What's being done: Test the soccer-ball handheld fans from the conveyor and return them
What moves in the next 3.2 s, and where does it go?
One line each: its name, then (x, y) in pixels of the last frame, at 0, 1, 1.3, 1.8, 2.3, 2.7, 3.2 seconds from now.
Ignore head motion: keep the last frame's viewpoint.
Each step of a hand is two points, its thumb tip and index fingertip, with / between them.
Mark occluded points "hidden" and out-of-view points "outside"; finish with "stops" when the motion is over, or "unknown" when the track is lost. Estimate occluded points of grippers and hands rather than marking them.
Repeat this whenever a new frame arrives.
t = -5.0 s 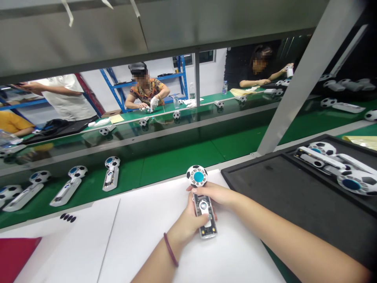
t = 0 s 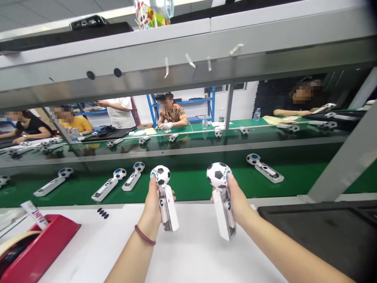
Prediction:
soccer-ball handheld fan: (165, 197) (181, 206) stops
soccer-ball handheld fan: (222, 200) (211, 199) (207, 202) stops
left hand: (154, 177)/(168, 186) (185, 214)/(182, 203) (185, 215)/(184, 204) (186, 215)/(185, 204) (188, 215)/(185, 202) (187, 215)/(185, 202) (189, 218)/(183, 200)
right hand: (227, 173)/(215, 186) (214, 202)/(213, 199) (211, 208)/(210, 203) (210, 211)/(210, 206) (209, 212)/(209, 206) (210, 212)/(209, 205) (211, 215)/(209, 205)

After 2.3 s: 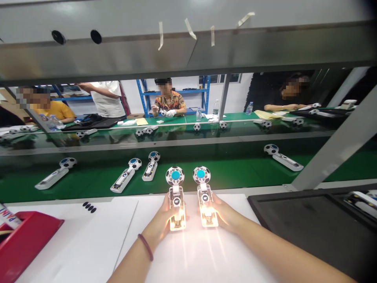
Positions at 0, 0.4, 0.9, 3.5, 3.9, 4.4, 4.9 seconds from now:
soccer-ball handheld fan: (176, 197) (177, 198) (177, 199) hidden (168, 165) (204, 156) (204, 156)
soccer-ball handheld fan: (206, 197) (206, 197) (207, 196) hidden (247, 161) (289, 152) (289, 152)
soccer-ball handheld fan: (125, 175) (125, 175) (125, 175) (125, 175) (125, 175) (194, 174) (198, 182)
soccer-ball handheld fan: (151, 166) (151, 166) (151, 166) (151, 166) (151, 166) (206, 162) (236, 169)
left hand: (182, 207)/(178, 194) (181, 207)/(179, 194) (183, 210)/(177, 192) (152, 162)/(146, 153) (162, 162)/(159, 155) (194, 171)/(192, 175) (177, 168)/(190, 173)

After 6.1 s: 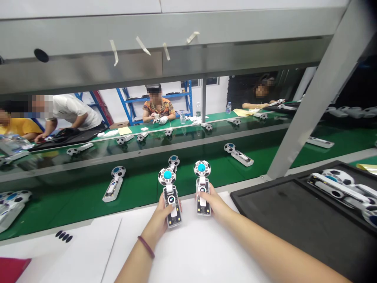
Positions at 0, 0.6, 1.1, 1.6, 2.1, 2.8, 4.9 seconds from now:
soccer-ball handheld fan: (170, 197) (170, 198) (170, 199) (170, 198) (168, 198) (169, 198) (151, 174)
soccer-ball handheld fan: (203, 188) (194, 195) (194, 195) (193, 195) (193, 195) (193, 195) (205, 165)
left hand: (176, 203)/(172, 192) (177, 207)/(174, 192) (177, 206)/(170, 189) (176, 206)/(171, 190) (177, 208)/(169, 189) (177, 209)/(171, 189) (150, 172)/(147, 168)
right hand: (197, 192)/(201, 185) (191, 204)/(193, 188) (191, 203)/(193, 186) (192, 204)/(193, 188) (194, 208)/(194, 186) (194, 207)/(194, 186) (203, 158)/(207, 147)

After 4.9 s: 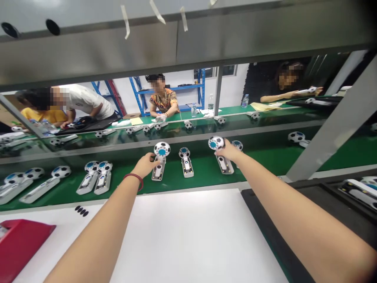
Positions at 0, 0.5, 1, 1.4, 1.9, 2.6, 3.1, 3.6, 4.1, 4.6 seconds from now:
soccer-ball handheld fan: (160, 160) (153, 156) stops
soccer-ball handheld fan: (221, 155) (298, 140) stops
soccer-ball handheld fan: (186, 162) (189, 160) (192, 151) (199, 181) (204, 190) (197, 188) stops
soccer-ball handheld fan: (104, 178) (107, 176) (122, 171) (143, 186) (154, 189) (169, 192) (172, 192) stops
left hand: (159, 160)/(156, 157) (112, 175)/(103, 177) (130, 167)/(133, 169) (137, 166)/(153, 171) unknown
right hand: (215, 151)/(220, 139) (187, 165)/(194, 153) (192, 157)/(193, 148) (206, 152)/(193, 168) (214, 180)/(204, 176) (197, 198)/(198, 186) (195, 200)/(194, 186) (196, 199)/(195, 186) (196, 200)/(196, 186) (196, 203)/(197, 184)

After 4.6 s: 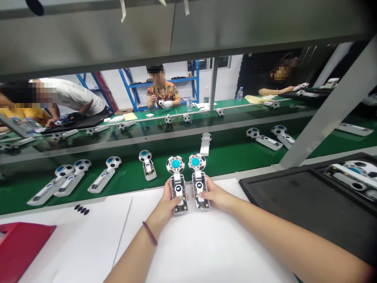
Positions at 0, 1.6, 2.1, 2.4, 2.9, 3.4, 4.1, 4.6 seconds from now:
soccer-ball handheld fan: (200, 182) hidden (239, 148) (203, 143) (218, 141) stops
soccer-ball handheld fan: (178, 185) hidden hidden (159, 155) stops
soccer-ball handheld fan: (147, 165) (147, 165) (147, 165) (147, 165) (182, 161) (200, 203) (195, 186) (192, 189)
soccer-ball handheld fan: (104, 175) (104, 175) (127, 174) (136, 173) (145, 170) (155, 187) (158, 192) (160, 194)

